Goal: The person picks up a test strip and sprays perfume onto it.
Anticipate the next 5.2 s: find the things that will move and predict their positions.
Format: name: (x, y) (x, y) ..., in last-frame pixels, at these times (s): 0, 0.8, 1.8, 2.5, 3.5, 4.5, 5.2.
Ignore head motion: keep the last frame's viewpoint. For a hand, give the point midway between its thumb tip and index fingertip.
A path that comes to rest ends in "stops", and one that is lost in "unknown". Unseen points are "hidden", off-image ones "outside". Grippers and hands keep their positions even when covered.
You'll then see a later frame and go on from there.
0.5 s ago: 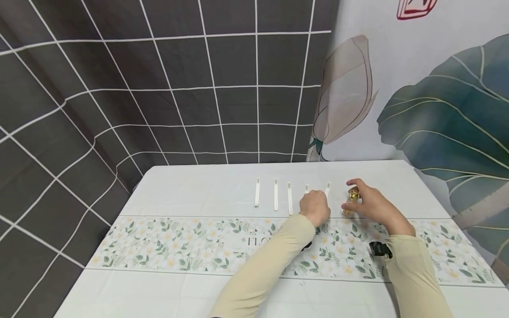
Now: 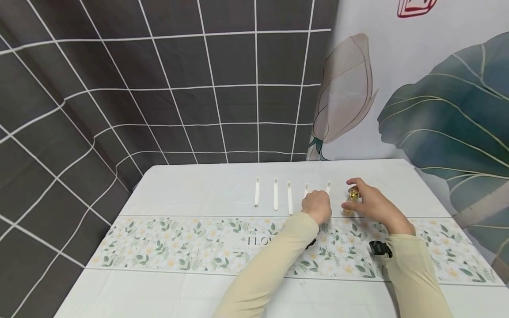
white paper test strip: (328, 192) hidden (316, 183) (299, 163) (297, 170) stops
glass perfume bottle with gold sprayer: (352, 201) (352, 201) (351, 198) (359, 169) (355, 169) stops
right hand: (349, 194) (349, 194) (353, 190) (363, 156) (351, 157) stops

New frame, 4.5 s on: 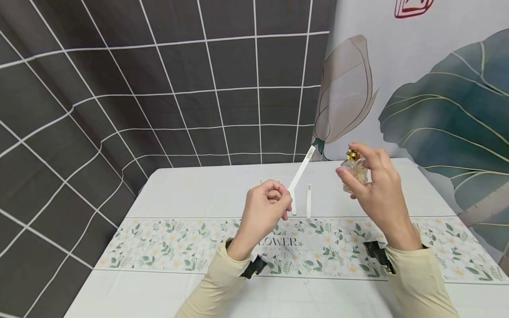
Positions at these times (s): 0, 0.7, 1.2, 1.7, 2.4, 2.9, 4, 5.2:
white paper test strip: (301, 170) (297, 169) (297, 170) (298, 170) (299, 171) (299, 170) (300, 170) (324, 176)
glass perfume bottle with gold sprayer: (354, 172) (354, 169) (354, 170) (356, 171) (355, 171) (355, 170) (354, 172) (364, 171)
left hand: (292, 198) (289, 196) (289, 197) (289, 197) (290, 198) (290, 198) (292, 198) (319, 197)
right hand: (349, 158) (350, 156) (349, 156) (351, 157) (350, 157) (350, 156) (349, 158) (367, 160)

